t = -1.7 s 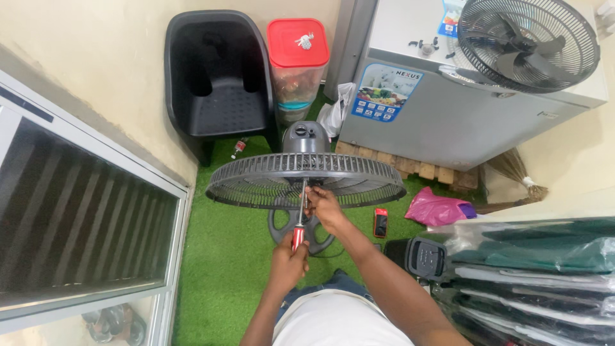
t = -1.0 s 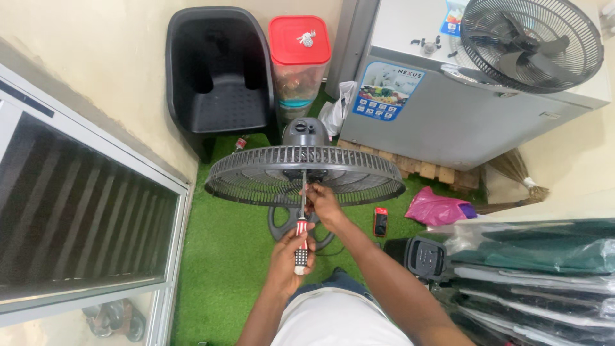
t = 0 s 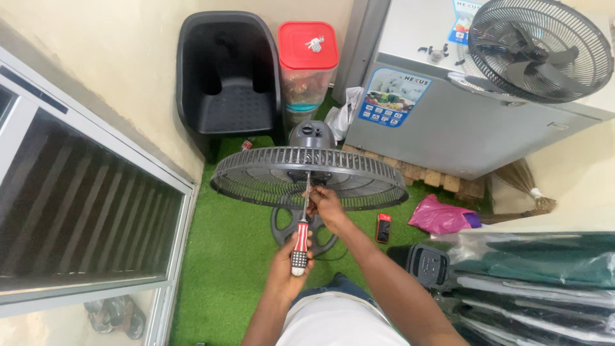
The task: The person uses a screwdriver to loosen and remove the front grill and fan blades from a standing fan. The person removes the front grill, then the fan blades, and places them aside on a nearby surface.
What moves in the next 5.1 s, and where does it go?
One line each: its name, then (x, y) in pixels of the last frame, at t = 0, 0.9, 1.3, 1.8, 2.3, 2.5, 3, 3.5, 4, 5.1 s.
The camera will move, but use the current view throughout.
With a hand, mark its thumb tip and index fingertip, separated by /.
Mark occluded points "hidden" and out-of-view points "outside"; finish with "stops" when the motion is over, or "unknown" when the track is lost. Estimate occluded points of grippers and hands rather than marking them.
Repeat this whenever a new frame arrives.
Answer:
screwdriver with red, white and black handle: (304, 224) (301, 228) (302, 227) (298, 224) (299, 226) (294, 227) (297, 226) (295, 226) (294, 226) (284, 241)
left hand: (294, 235)/(306, 235) (303, 242)/(299, 240) (293, 240)/(301, 239) (286, 236)/(296, 240) (287, 239)/(297, 239) (289, 237)/(290, 237) (290, 237)/(300, 239) (285, 238)/(293, 240) (283, 237)/(296, 241) (270, 254)/(283, 261)
right hand: (310, 190)/(305, 197) (321, 181)/(310, 181) (321, 177)/(311, 177) (320, 173)/(311, 174) (319, 175)/(312, 174) (319, 176)/(311, 174) (320, 175)/(312, 174) (319, 175)/(311, 175) (319, 175)/(311, 176) (315, 178)/(309, 178)

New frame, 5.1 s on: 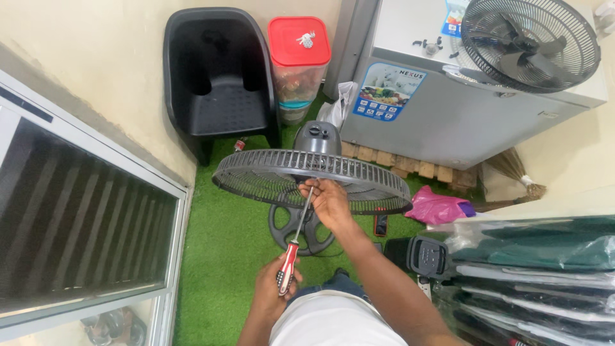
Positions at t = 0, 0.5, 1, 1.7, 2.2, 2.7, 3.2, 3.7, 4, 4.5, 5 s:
screwdriver with red, white and black handle: (294, 243) (283, 233) (284, 229) (282, 230) (282, 228) (286, 227) stops
left hand: (281, 256)/(295, 262) (276, 248)/(283, 249) (280, 241)/(287, 243) (277, 242)/(283, 244) (272, 242)/(285, 242) (295, 244)/(282, 238) (291, 240)/(288, 239) (288, 244)/(283, 241) (289, 245)/(284, 241) (292, 242)/(281, 235) (287, 240)/(290, 237)
right hand: (321, 178)/(316, 178) (322, 201)/(317, 198) (313, 197)/(307, 205) stops

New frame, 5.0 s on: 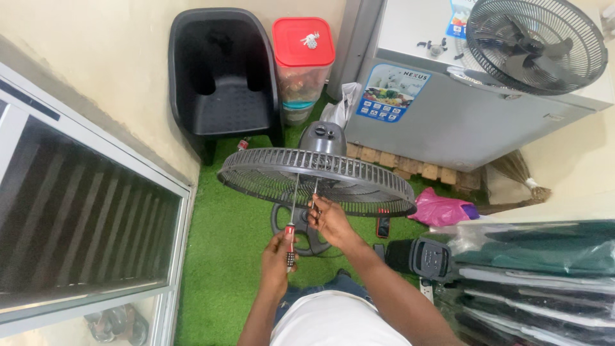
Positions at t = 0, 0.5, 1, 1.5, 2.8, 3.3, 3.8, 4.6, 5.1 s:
screwdriver with red, white and black handle: (291, 225) (292, 220) (290, 216) (289, 214) (297, 245) (317, 230) (331, 225) stops
left hand: (288, 238)/(292, 235) (285, 233)/(296, 233) (280, 229)/(290, 232) (281, 229)/(285, 228) (286, 263)/(289, 257) (314, 246)/(319, 245) (329, 242)/(333, 243) stops
right hand: (315, 196)/(313, 204) (317, 188)/(306, 193) (312, 180)/(296, 180) (311, 172)/(292, 174) (359, 223)/(353, 229) (378, 204)/(373, 209) (377, 195)/(372, 200) (375, 204)/(369, 205) (379, 206)/(374, 200)

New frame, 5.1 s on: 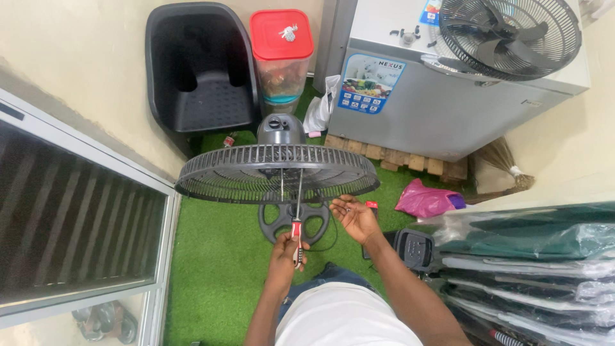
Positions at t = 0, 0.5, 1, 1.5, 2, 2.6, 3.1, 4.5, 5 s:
left hand: (295, 237)/(300, 237) (295, 238)/(299, 238) (292, 238)/(299, 237) (294, 238)/(300, 238) (293, 238)/(300, 238) (299, 237)/(303, 236) (316, 238)/(307, 234) (292, 235)/(308, 235) (296, 235)/(306, 238)
right hand: (349, 203)/(344, 197) (351, 200)/(348, 201) (357, 193)/(359, 199) (357, 193)/(358, 199) (356, 193)/(359, 201) (356, 193)/(359, 201) (355, 195)/(356, 200) (355, 199)/(358, 206) (356, 203)/(354, 202)

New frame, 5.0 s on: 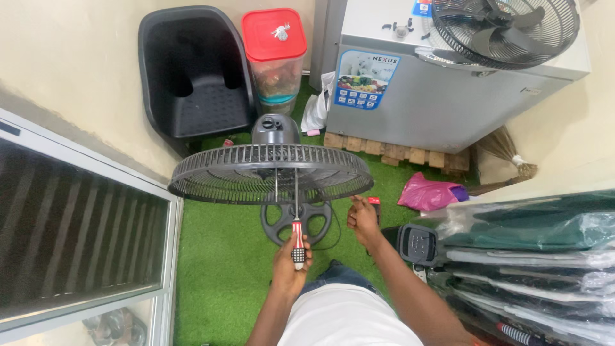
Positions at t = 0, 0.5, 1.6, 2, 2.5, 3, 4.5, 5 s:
screwdriver with red, white and black handle: (297, 220) (297, 218) (294, 220) (296, 219) (295, 219) (297, 219) (281, 223) (282, 222)
left hand: (293, 235)/(304, 238) (297, 236)/(297, 236) (300, 233)/(301, 232) (289, 232)/(297, 231) (287, 231)/(302, 232) (294, 230)/(304, 234) (286, 233)/(287, 243) (287, 232)/(289, 240)
right hand: (354, 200)/(352, 199) (324, 195)/(316, 201) (303, 172)/(294, 173) (304, 170)/(293, 173) (304, 170)/(294, 173) (306, 170)/(295, 172) (305, 191)/(300, 194) (296, 180)/(293, 181)

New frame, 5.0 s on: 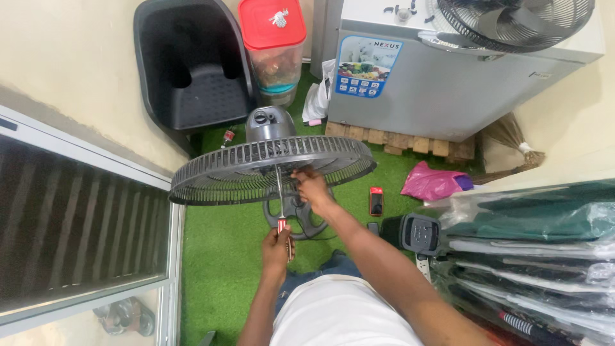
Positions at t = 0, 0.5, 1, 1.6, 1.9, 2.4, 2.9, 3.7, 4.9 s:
left hand: (288, 227)/(290, 236) (287, 229)/(290, 237) (285, 229)/(288, 238) (285, 229)/(287, 238) (287, 229)/(288, 240) (290, 228)/(284, 231) (289, 235)/(272, 221) (269, 229)/(281, 222) (276, 230)/(277, 226)

